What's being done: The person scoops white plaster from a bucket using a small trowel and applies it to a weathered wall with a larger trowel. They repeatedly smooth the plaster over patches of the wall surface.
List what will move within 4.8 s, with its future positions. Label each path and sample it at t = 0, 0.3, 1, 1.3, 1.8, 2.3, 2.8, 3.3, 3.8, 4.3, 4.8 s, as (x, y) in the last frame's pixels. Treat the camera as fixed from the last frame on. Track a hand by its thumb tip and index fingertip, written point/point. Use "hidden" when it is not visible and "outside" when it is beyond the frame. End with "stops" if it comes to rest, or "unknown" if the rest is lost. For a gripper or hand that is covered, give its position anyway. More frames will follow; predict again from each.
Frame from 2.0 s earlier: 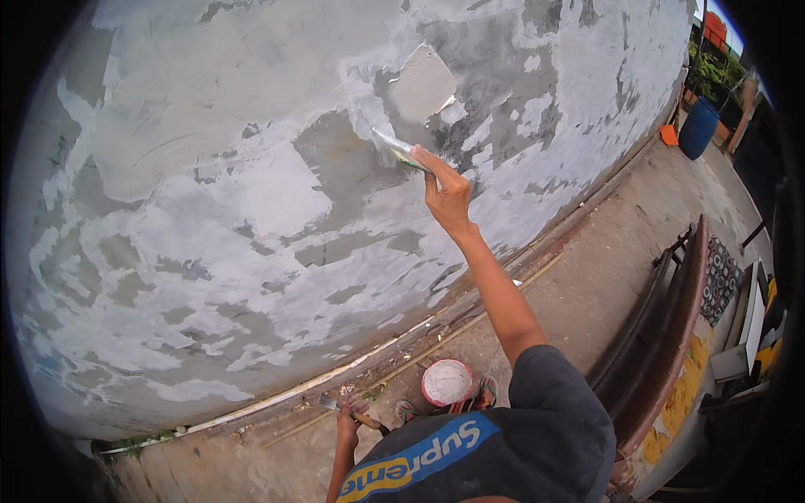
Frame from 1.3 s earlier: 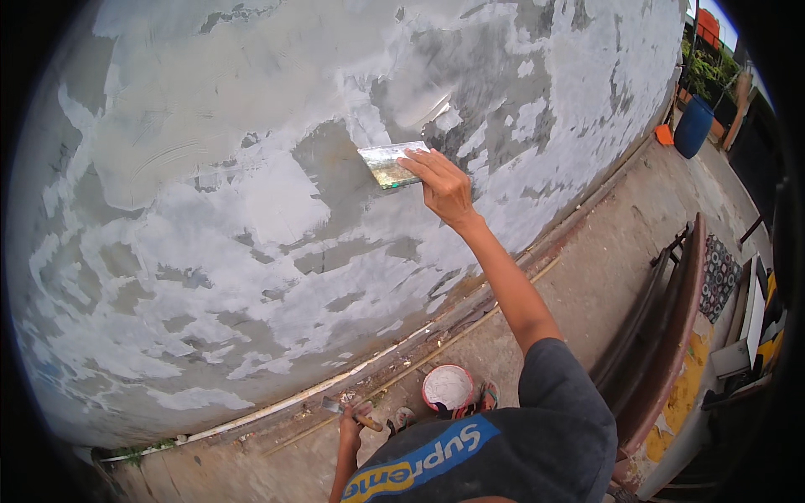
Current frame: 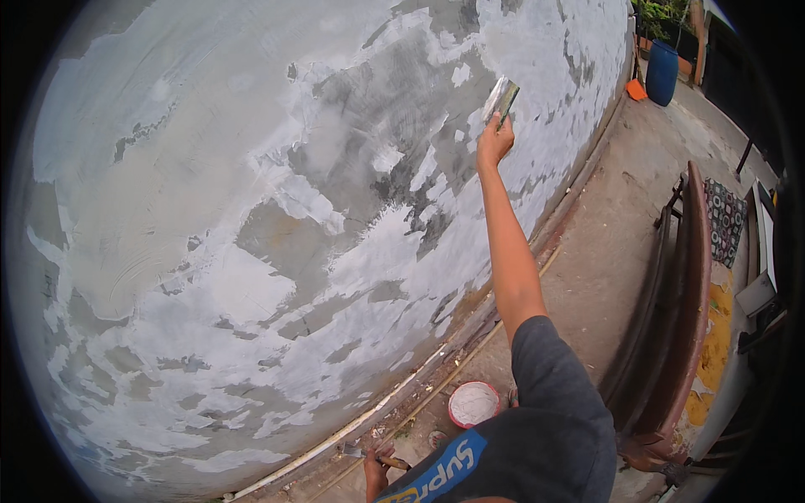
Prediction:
wide flat plastering blade with green edge: (501, 99) (485, 84) (505, 97) (481, 99) (459, 138) (469, 93) (514, 95) (474, 90) (488, 64) (505, 64) (447, 76)
small trowel with wooden handle: (374, 456) (373, 455) (397, 428) (405, 442) (391, 420) (410, 417) (432, 391) (428, 401) (431, 397) (430, 390) (426, 400)
left hand: (367, 448)/(380, 442) (369, 447)/(381, 443) (391, 416)/(406, 413) (398, 433)/(412, 429) (386, 410)/(401, 409) (402, 405)/(414, 402) (424, 381)/(437, 376) (420, 390)/(433, 384) (423, 386)/(435, 380) (423, 381)/(435, 374) (421, 391)/(433, 385)
right hand: (496, 114)/(494, 110) (478, 96)/(487, 84) (504, 116)/(505, 103) (483, 113)/(483, 95) (474, 158)/(469, 139) (471, 125)/(471, 98) (516, 108)/(517, 98) (472, 107)/(473, 94) (490, 81)/(491, 66) (506, 80)/(506, 69) (457, 105)/(454, 79)

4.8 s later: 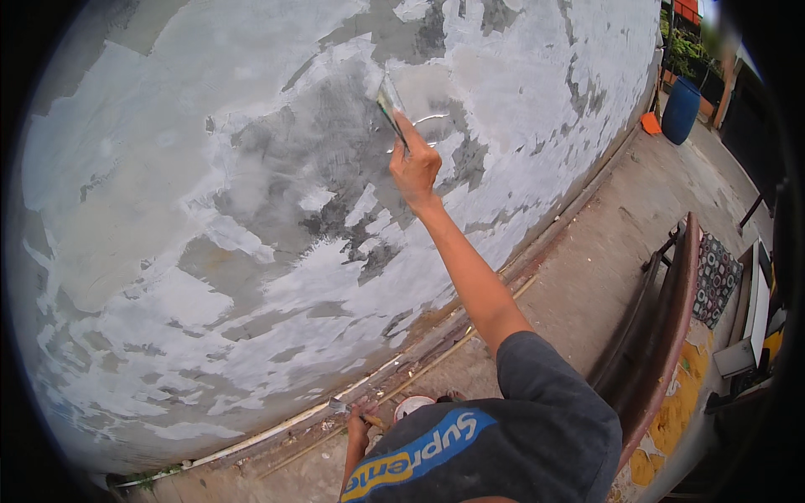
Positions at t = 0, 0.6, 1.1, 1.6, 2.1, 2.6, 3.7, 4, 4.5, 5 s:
wide flat plastering blade with green edge: (392, 108) (452, 122) (415, 183) (353, 209) (447, 207) (391, 220) (389, 247) (432, 201) (450, 209) (386, 238)
small trowel with wooden handle: (356, 412) (356, 417) (351, 408) (337, 434) (335, 428) (322, 444) (339, 428) (335, 429) (338, 417) (338, 423)
left hand: (352, 404)/(366, 399) (349, 406)/(364, 401) (347, 399)/(362, 395) (331, 423)/(346, 421) (330, 416)/(345, 415) (319, 434)/(332, 434) (336, 417)/(351, 416) stops
right hand: (402, 141)/(398, 113) (452, 139)/(457, 125) (414, 203)/(417, 188) (356, 239)/(358, 208) (440, 216)/(442, 206) (386, 245)/(394, 220) (414, 261)/(401, 239) (429, 227)/(436, 200) (446, 230)/(448, 211) (400, 263)/(394, 241)

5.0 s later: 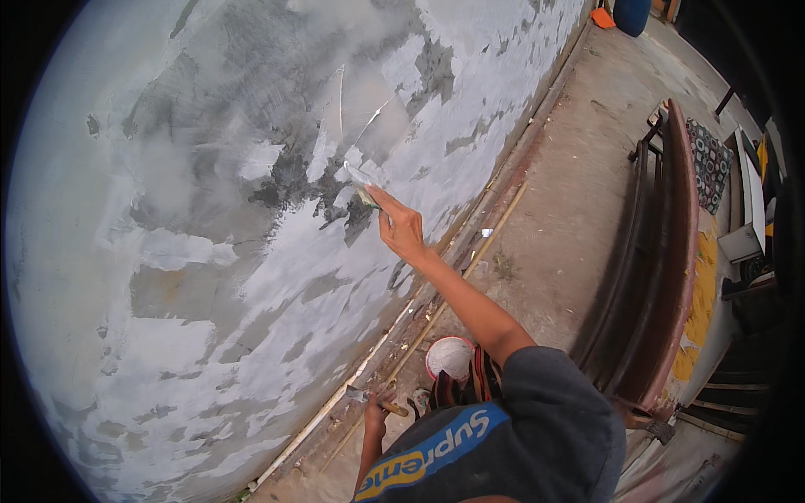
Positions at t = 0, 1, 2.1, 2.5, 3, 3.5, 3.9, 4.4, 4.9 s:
wide flat plastering blade with green edge: (362, 184) (449, 86) (398, 155) (439, 70) (468, 72) (405, 120) (460, 76) (465, 100) (461, 97)
small trowel with wooden handle: (376, 401) (375, 391) (382, 386) (382, 386) (382, 376) (387, 375) (388, 382) stops
left hand: (370, 391)/(385, 387) (368, 379)/(382, 375) (376, 374)/(390, 371) (377, 375)/(390, 372) (377, 365)/(391, 363) (383, 363)/(397, 361) (383, 370)/(396, 368) stops
right hand: (387, 208)/(373, 184) (455, 109)/(454, 92) (420, 165)/(416, 145) (431, 99)/(436, 73) (472, 88)/(472, 74) (436, 130)/(427, 109) (464, 94)/(465, 79) (466, 118)/(467, 104) (465, 112)/(463, 101)

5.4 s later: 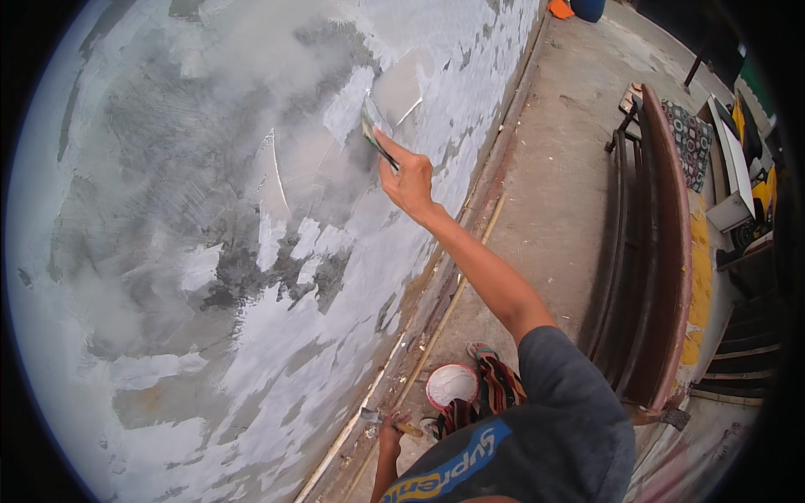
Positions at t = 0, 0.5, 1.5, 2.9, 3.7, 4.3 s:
wide flat plastering blade with green edge: (376, 128) (435, 93) (378, 98) (327, 115) (352, 49) (425, 46)
right hand: (392, 150)/(387, 122) (443, 108)/(443, 96) (393, 121)/(393, 102) (359, 129)/(359, 104) (366, 83)/(361, 54) (425, 67)/(432, 49)

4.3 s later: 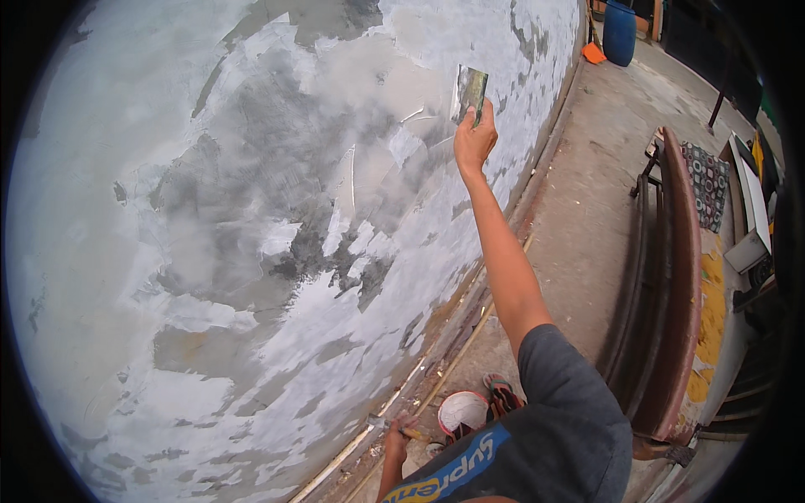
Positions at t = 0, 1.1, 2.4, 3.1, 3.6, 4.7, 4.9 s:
wide flat plastering blade with green edge: (469, 94) (446, 72) (329, 98) (341, 208) (318, 224) (342, 219) (303, 262)
small trowel with wooden handle: (398, 428) (394, 436) (391, 437) (385, 458) (377, 463) (360, 467) (359, 464)
left hand: (392, 420)/(404, 415) (386, 427)/(400, 420) (386, 428)/(401, 421) (376, 450)/(390, 443) (368, 454)/(382, 447) (350, 458)/(366, 453) (351, 456)/(365, 451)
right hand: (469, 111)/(474, 97) (451, 85)/(457, 70) (349, 116)/(339, 94) (359, 236)/(348, 218) (322, 255)/(320, 235) (344, 245)/(347, 217) (317, 287)/(309, 264)

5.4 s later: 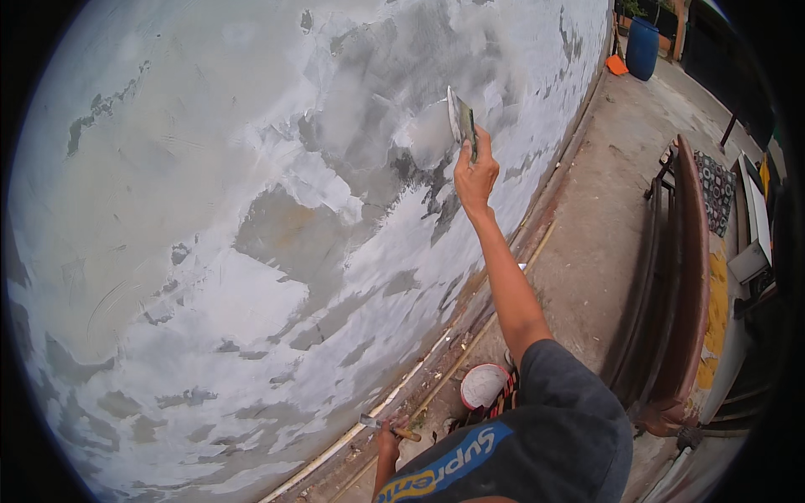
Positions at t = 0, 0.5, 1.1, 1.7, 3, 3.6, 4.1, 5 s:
wide flat plastering blade with green edge: (462, 123) (432, 165) (457, 149) (386, 238) (425, 235) (410, 241) (428, 222) (425, 259)
small trowel with wooden handle: (390, 428) (391, 431) (388, 436) (390, 436) (391, 445) (399, 447) (401, 461) (408, 464)
left hand: (382, 418)/(396, 414) (383, 423)/(397, 418) (381, 427)/(395, 423) (383, 428)/(397, 423) (385, 435)/(397, 431) (393, 438)/(406, 434) (396, 450)/(408, 447) (402, 453)/(414, 449)
right hand: (465, 145)/(471, 124) (432, 200)/(431, 173) (460, 174)/(463, 157) (422, 240)/(405, 227) (440, 249)/(439, 232) (430, 254)/(416, 237) (438, 248)/(432, 226) (446, 275)/(434, 257)

